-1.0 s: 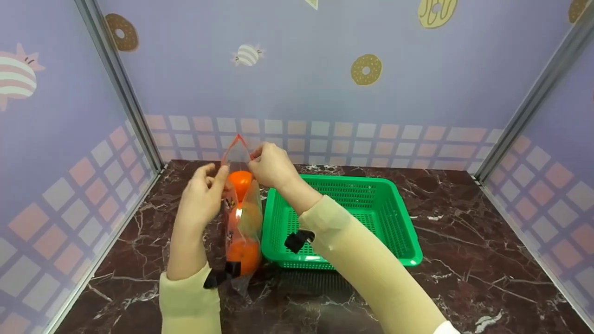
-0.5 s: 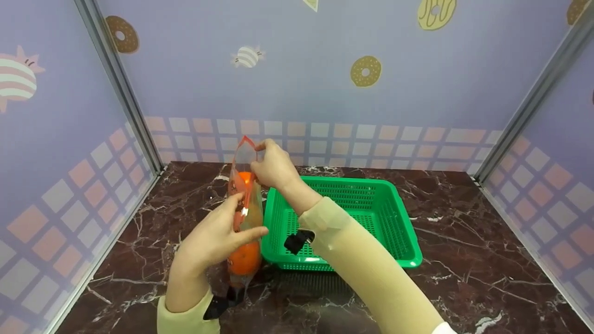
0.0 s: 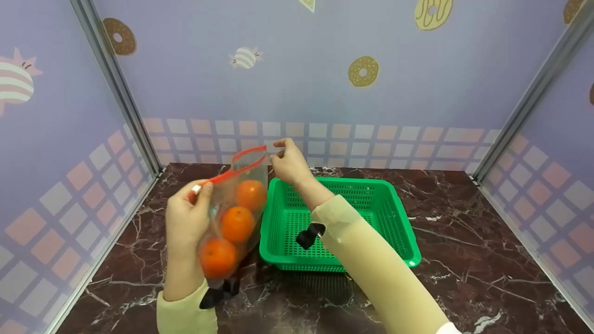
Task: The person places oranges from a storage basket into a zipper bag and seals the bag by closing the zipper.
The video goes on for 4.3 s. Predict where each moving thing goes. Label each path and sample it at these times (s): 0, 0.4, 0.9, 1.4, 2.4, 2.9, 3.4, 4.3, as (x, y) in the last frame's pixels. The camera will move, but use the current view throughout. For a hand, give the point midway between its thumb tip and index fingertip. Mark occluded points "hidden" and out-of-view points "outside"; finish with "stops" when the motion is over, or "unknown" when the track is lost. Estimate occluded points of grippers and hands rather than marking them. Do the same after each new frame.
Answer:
clear zipper bag of oranges with red seal: (232, 213) (218, 216) (210, 213) (209, 215) (214, 215) (215, 216) (213, 217) (211, 219)
left hand: (211, 180) (192, 176) (157, 170) (143, 178) (164, 179) (167, 179) (154, 180) (149, 182)
right hand: (267, 146) (267, 163) (264, 163) (263, 162) (173, 183) (178, 183) (196, 180) (216, 176)

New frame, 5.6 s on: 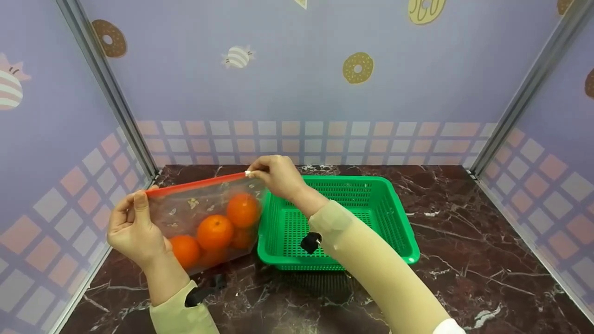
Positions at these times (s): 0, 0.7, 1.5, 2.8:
clear zipper bag of oranges with red seal: (206, 221) (206, 221) (205, 220) (188, 223)
left hand: (139, 187) (137, 187) (138, 187) (230, 179)
right hand: (245, 171) (261, 168) (264, 164) unknown

